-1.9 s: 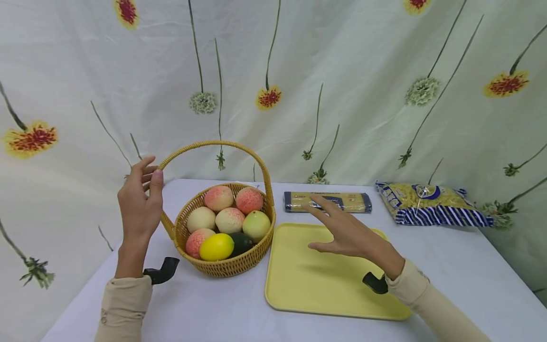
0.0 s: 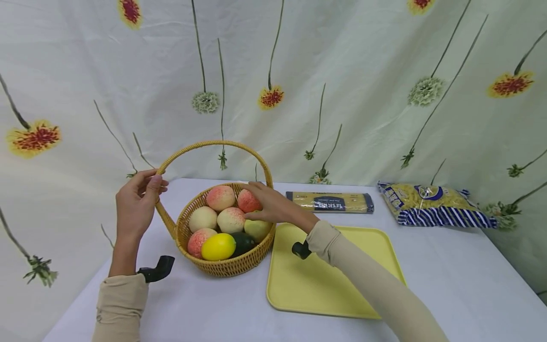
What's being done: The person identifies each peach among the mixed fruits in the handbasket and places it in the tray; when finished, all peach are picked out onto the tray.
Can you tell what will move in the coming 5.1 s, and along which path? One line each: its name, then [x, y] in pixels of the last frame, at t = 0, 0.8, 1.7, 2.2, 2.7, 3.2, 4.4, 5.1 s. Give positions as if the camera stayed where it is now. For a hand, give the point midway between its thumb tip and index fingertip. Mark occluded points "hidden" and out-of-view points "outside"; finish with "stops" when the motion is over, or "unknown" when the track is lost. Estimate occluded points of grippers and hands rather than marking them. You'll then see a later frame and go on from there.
reddish-pink peach: [250, 200] [250, 200] [249, 200] [247, 200] [240, 200] [243, 204] [262, 221] [278, 219]
right hand: [233, 200] [228, 195] [233, 195] [228, 197] [223, 197] [226, 199] [247, 214] [263, 215]

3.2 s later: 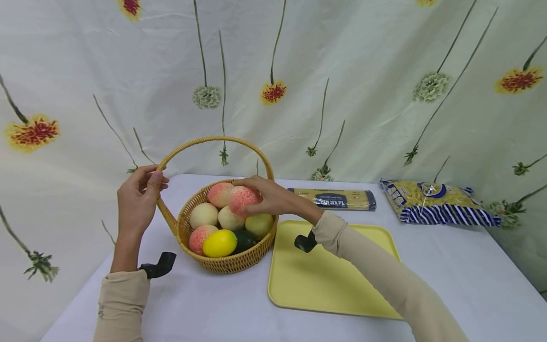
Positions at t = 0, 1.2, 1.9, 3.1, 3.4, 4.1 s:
reddish-pink peach: [244, 201] [263, 218] [280, 217] [295, 226] stops
right hand: [228, 196] [248, 211] [265, 212] [282, 221] stops

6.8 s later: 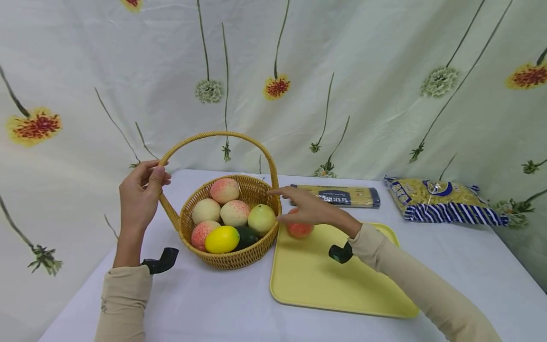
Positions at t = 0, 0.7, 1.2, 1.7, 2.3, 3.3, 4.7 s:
cream and pink speckled peach: [235, 214] [235, 214] [235, 214] [235, 214] [235, 214] [234, 213] [232, 203]
right hand: [262, 206] [242, 202] [229, 199] [223, 199] [225, 204] [224, 209] [218, 199]

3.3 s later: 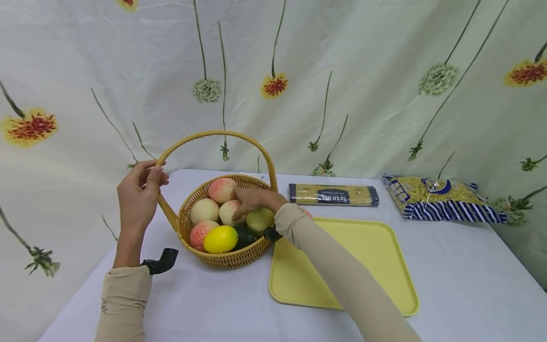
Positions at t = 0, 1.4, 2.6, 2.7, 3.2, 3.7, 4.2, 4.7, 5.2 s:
cream and pink speckled peach: [232, 213] [230, 203] [243, 198] [248, 198] [266, 209] [285, 212] [302, 215] [323, 210] [335, 214]
right hand: [223, 209] [216, 199] [228, 196] [233, 196] [251, 205] [269, 209] [289, 211] [309, 208] [321, 212]

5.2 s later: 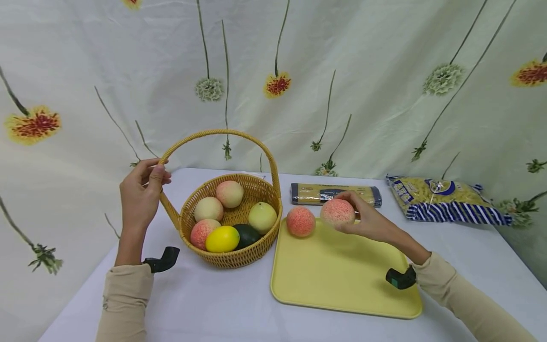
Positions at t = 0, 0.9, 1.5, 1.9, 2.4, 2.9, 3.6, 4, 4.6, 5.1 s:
cream and pink speckled peach: [338, 215] [339, 224] stops
right hand: [324, 212] [325, 221] [322, 223] [322, 223] [321, 222] [317, 219] [310, 210] [294, 207] [258, 211] [235, 212]

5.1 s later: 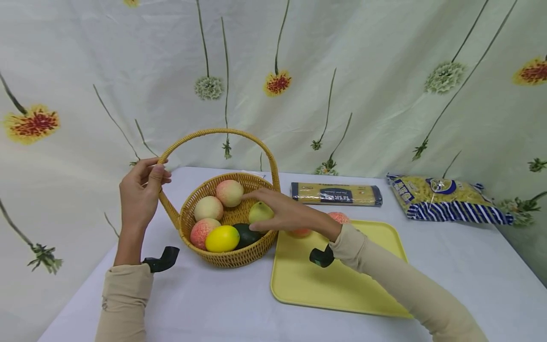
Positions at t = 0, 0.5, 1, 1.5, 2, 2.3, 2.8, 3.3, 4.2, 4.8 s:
right hand: [235, 212] [227, 213] [217, 210] [212, 208] [206, 209] [201, 207] [188, 203] [186, 204] [188, 212] [186, 220]

